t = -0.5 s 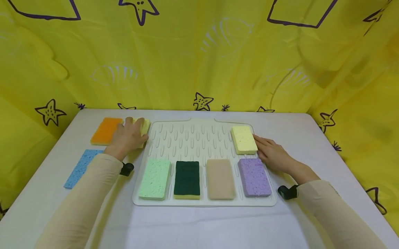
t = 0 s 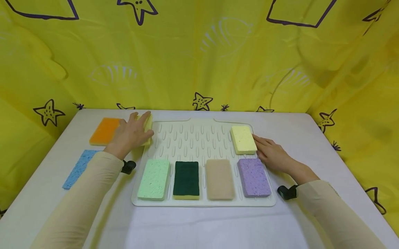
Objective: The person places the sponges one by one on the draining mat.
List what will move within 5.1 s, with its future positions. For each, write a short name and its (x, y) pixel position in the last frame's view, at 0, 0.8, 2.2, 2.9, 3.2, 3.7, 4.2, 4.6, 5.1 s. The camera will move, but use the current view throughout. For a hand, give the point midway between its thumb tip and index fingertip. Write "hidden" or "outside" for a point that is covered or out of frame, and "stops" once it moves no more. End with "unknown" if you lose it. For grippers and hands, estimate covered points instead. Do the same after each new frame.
speckled yellow sponge: (144, 129) (157, 126) (178, 131) (192, 133) (197, 133) (204, 135) (214, 137) (217, 141) (216, 142)
left hand: (153, 121) (169, 128) (188, 135) (200, 142) (203, 141) (211, 141) (220, 144) (224, 147) (224, 149)

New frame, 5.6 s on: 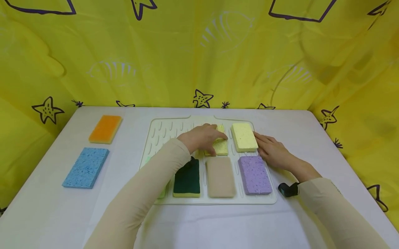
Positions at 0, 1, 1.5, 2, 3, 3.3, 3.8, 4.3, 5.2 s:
left hand: (225, 148) (204, 133) (187, 136) (173, 140) (139, 148) (129, 152) (116, 156) (104, 161) (103, 162)

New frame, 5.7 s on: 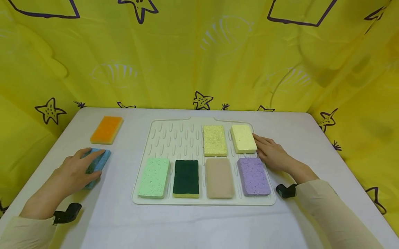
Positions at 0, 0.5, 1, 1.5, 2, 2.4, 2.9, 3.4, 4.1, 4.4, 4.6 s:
blue sponge: (92, 166) (99, 163) (105, 162) (113, 158) (119, 155) (124, 152) (133, 150) (146, 144) (156, 139) (160, 138) (163, 137)
left hand: (104, 162) (111, 156) (117, 154) (123, 151) (129, 148) (135, 146) (142, 143) (156, 139) (168, 138) (171, 138) (174, 137)

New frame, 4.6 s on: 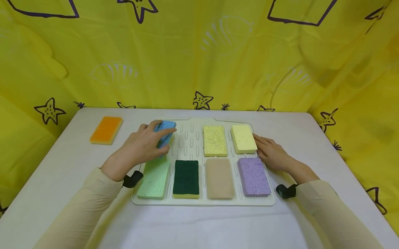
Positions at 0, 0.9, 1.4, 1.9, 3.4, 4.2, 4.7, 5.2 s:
blue sponge: (163, 137) (173, 135) (179, 135) (183, 137) (187, 140) stops
left hand: (174, 137) (185, 139) (191, 141) (195, 143) (199, 142) (180, 137) (161, 133) (146, 131)

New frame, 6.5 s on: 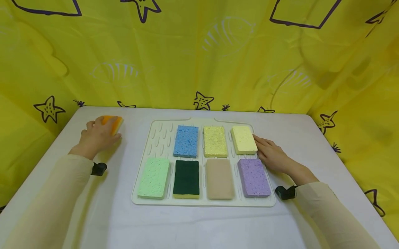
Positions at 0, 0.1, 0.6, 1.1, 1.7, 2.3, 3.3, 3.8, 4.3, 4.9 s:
orange-topped sponge: (107, 129) (108, 128) (107, 128) (108, 128) (109, 128) (118, 125) (132, 123) (139, 125) (148, 131) hidden
left hand: (121, 127) (120, 127) (115, 128) (114, 129) (115, 127) (123, 123) (138, 122) (144, 124) (153, 129) unknown

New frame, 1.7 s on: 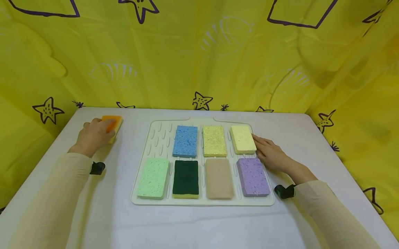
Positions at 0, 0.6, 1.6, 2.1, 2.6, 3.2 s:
orange-topped sponge: (108, 129) (117, 126) (131, 124) (138, 125) (147, 131) hidden
left hand: (114, 127) (122, 124) (137, 123) (143, 124) (152, 129) unknown

